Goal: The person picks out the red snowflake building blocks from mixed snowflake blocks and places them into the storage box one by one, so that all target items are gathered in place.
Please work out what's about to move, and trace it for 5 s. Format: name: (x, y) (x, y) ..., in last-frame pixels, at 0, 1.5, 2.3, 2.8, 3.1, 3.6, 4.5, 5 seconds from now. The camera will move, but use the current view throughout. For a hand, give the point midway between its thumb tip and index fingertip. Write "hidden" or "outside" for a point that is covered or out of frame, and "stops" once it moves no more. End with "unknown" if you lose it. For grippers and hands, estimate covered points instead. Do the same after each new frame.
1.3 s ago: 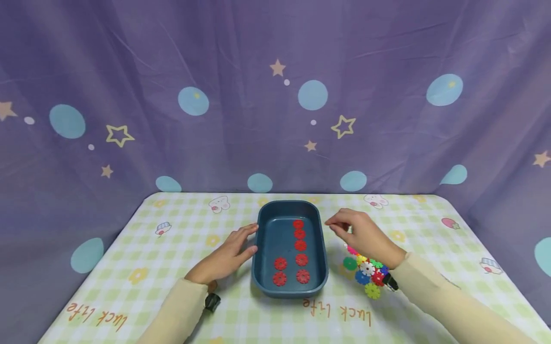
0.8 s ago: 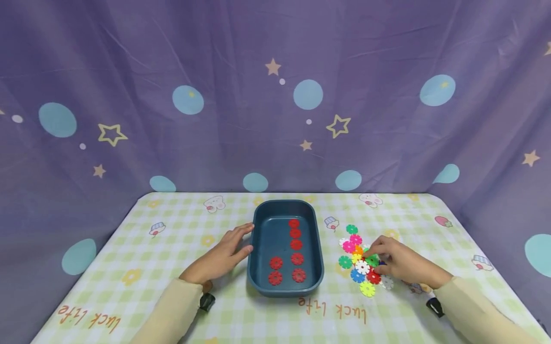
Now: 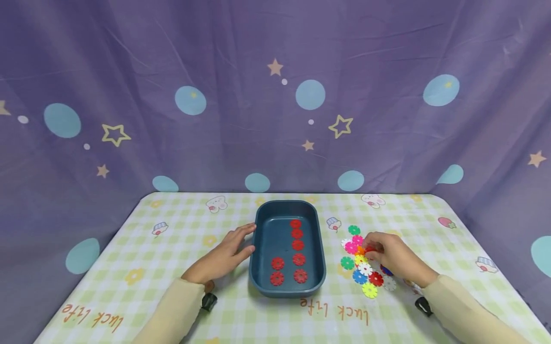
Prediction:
red snowflake block: (362, 251) (280, 244) (280, 250) stops
red snowflake block: (375, 279) (375, 279) (375, 279) (375, 279) (375, 279) (375, 279) (376, 278) (352, 247)
right hand: (358, 254) (273, 245) (271, 241) (335, 248) (361, 273) (363, 280) (367, 274) (346, 248)

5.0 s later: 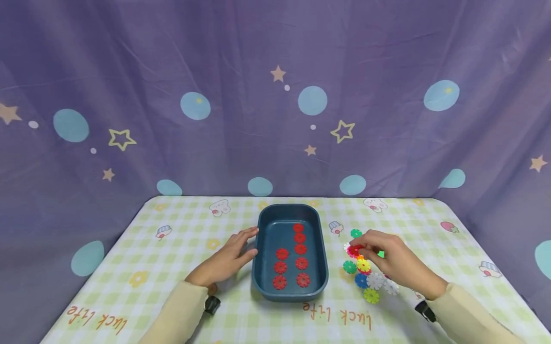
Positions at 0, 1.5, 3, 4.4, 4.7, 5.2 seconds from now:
red snowflake block: (354, 250) (284, 239) stops
red snowflake block: hidden hidden hidden (394, 277) (394, 277) (384, 269)
dark blue snowflake block: (389, 272) (389, 272) (389, 272) (401, 274) (405, 275) (407, 284)
right hand: (349, 251) (276, 237) (343, 246) (391, 278) (392, 280) (385, 275)

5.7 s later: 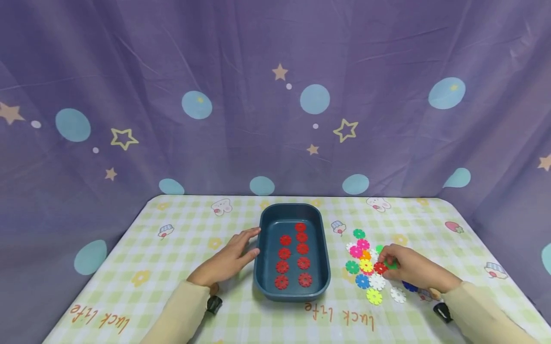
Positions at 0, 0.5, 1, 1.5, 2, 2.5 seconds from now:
red snowflake block: (380, 269) (380, 271) (364, 252) (313, 228) (287, 227) (286, 228)
right hand: (374, 271) (375, 273) (358, 253) (305, 227) (280, 225) (278, 226)

